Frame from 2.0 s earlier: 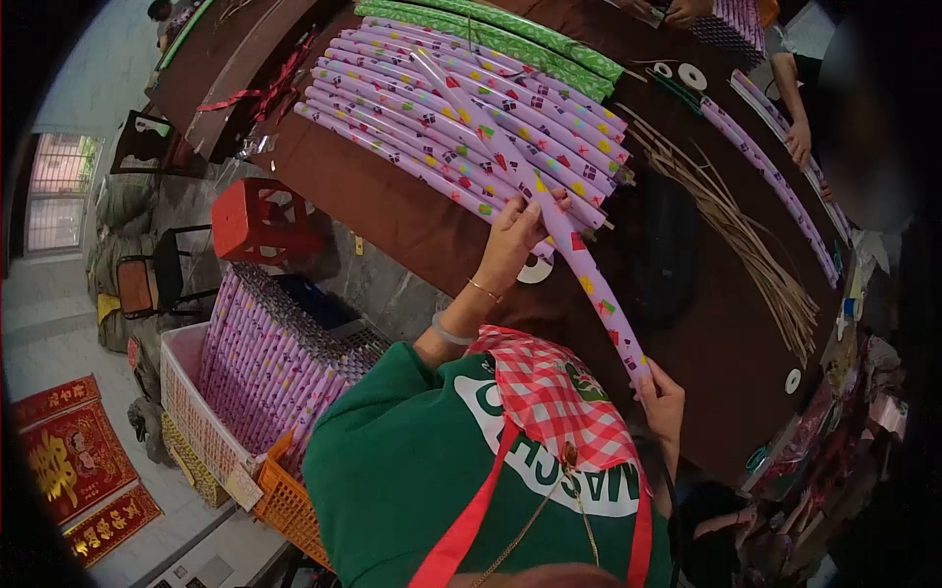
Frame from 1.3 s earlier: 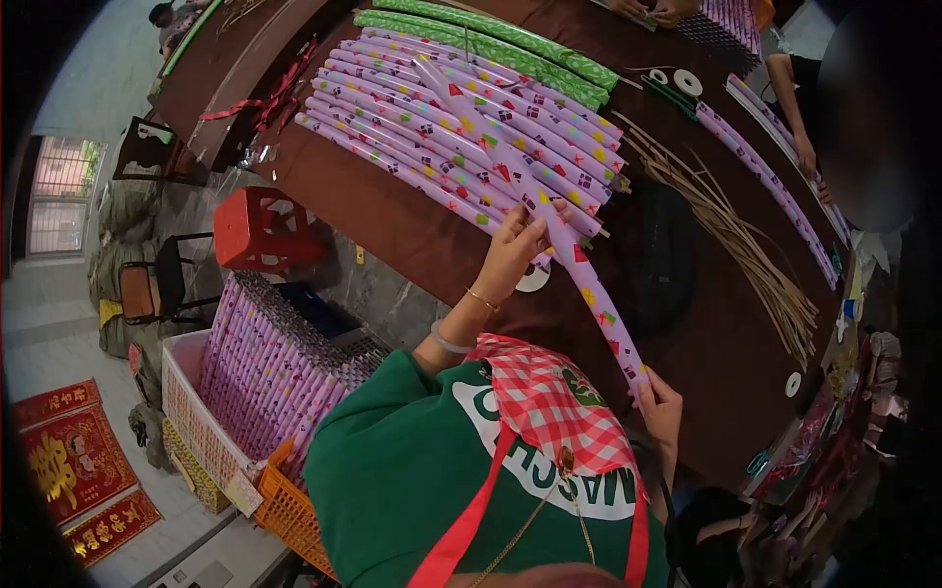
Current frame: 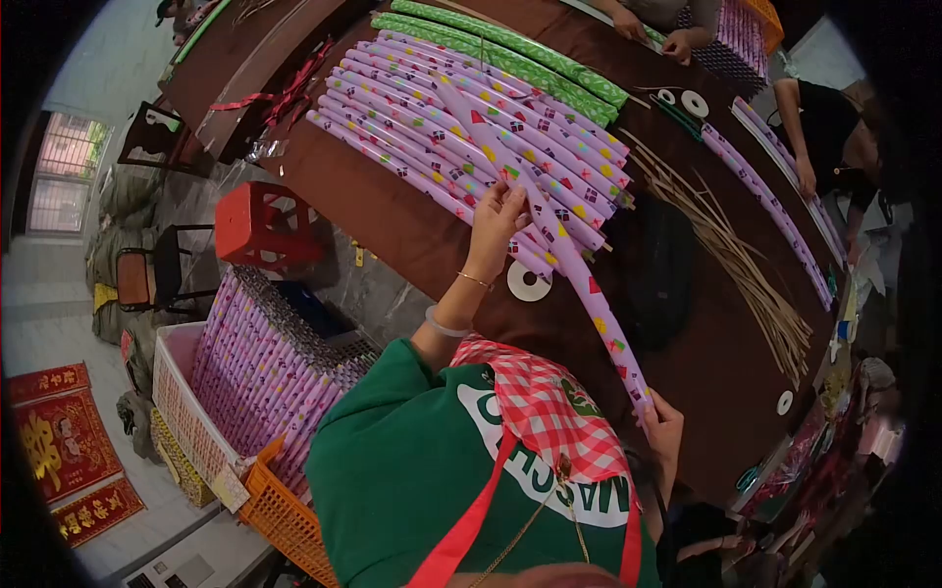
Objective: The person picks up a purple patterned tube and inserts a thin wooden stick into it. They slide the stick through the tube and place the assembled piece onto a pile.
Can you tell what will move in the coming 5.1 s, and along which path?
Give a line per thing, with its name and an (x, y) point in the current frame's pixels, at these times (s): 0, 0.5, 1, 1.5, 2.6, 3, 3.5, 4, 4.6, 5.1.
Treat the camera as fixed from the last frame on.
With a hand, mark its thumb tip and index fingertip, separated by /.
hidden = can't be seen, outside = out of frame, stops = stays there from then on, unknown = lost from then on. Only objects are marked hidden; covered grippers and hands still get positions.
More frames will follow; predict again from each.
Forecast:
purple patterned tube: (556, 237) (551, 230) (539, 143) (500, 125) hidden hidden hidden hidden hidden hidden
purple patterned tube: (774, 207) (774, 207) (774, 207) (774, 207) (774, 207) (774, 207) (774, 239) (793, 259) (859, 307) (722, 206)
left hand: (519, 188)/(522, 181) (478, 130)/(480, 126) (431, 111)/(418, 100) (462, 146)/(453, 130) (652, 193)/(665, 173) (730, 188)/(744, 175) (739, 191)/(741, 184) (749, 204)/(749, 194) (761, 361)/(766, 351) (688, 340)/(705, 303)
right hand: (646, 403)/(645, 386) (651, 414)/(649, 397) (627, 235)/(632, 216) (553, 161)/(563, 143) (692, 391)/(694, 387) (699, 376)/(708, 369) (695, 375)/(705, 369) (700, 374)/(705, 369) (685, 367)/(715, 353) (635, 354)/(654, 347)

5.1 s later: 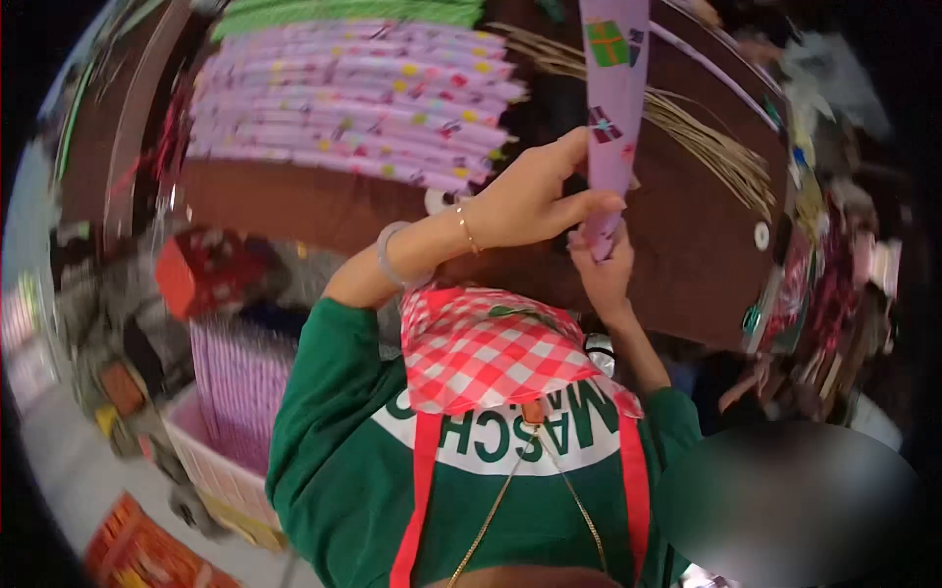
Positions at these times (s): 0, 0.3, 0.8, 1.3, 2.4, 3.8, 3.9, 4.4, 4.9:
purple patterned tube: (615, 59) (395, 152) (329, 267) (315, 252) (421, 170) (416, 175) (415, 174) (417, 178) (423, 177)
left hand: (608, 207)/(615, 161) (430, 212)/(424, 181) (368, 282)/(373, 264) (368, 276)/(367, 253) (545, 212)/(540, 196) (537, 228)/(533, 212) (535, 228)/(528, 213) (527, 223)/(520, 208) (525, 220)/(518, 206)
right hand: (569, 237)/(588, 222) (497, 245)/(495, 213) (447, 302)/(439, 280) (450, 295)/(436, 267) (604, 243)/(611, 228) (583, 252)/(575, 242) (581, 259)/(570, 247) (590, 258)/(573, 239) (615, 277)/(592, 232)

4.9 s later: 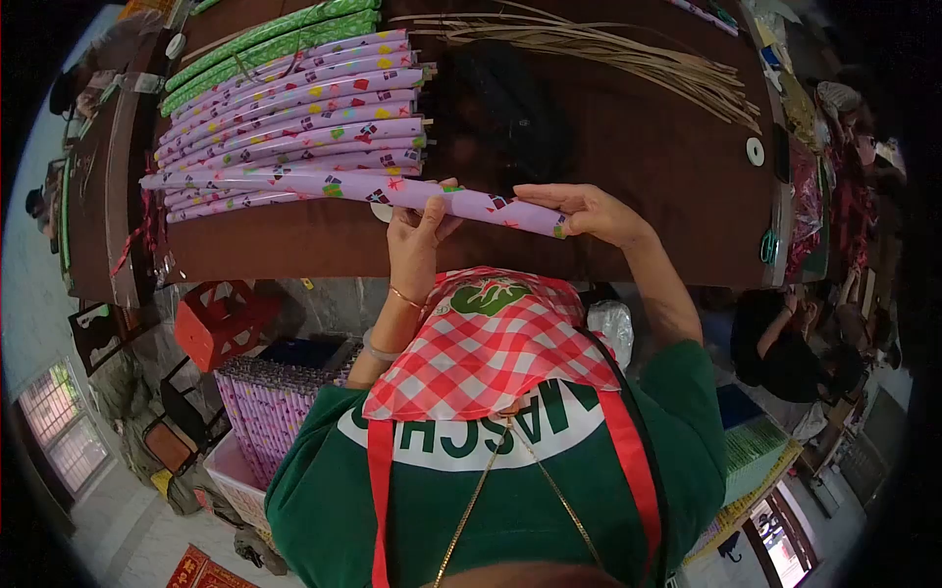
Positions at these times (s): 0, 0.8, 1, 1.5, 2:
purple patterned tube: (347, 187) (323, 192) (326, 196) (348, 193) (368, 185)
left hand: (436, 196)/(433, 184) (448, 204)/(437, 187) (437, 210)/(435, 187) (427, 198)/(420, 177) (353, 188)/(345, 171)
right hand: (558, 228)/(520, 186) (470, 231)/(460, 164) (465, 227)/(460, 161) (509, 227)/(506, 168) (559, 235)/(568, 179)

